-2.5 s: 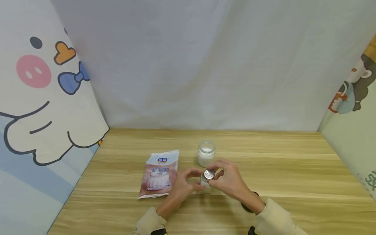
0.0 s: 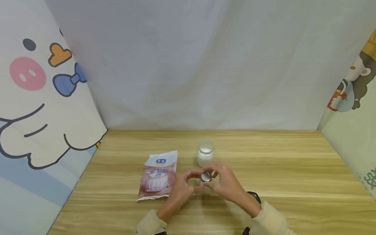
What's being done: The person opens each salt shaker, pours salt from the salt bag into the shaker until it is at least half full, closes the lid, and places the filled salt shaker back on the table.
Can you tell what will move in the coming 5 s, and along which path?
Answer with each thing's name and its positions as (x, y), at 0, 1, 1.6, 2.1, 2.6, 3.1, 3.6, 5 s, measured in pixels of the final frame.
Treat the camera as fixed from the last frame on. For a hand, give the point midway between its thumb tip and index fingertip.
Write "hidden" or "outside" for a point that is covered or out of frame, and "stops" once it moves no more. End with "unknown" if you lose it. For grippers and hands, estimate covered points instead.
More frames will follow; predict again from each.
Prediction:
left hand: (201, 177) (200, 177) (200, 177) (201, 178) (200, 178) (200, 178) (193, 162) (199, 147)
right hand: (199, 174) (199, 173) (199, 173) (200, 174) (199, 174) (201, 175) (214, 178) (246, 194)

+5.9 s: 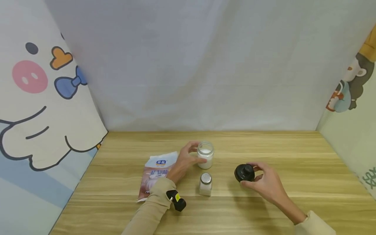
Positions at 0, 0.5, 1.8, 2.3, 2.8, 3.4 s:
black knobbed shaker lid: (244, 173) (227, 150) (206, 146) stops
right hand: (238, 169) (222, 149) (199, 145) stops

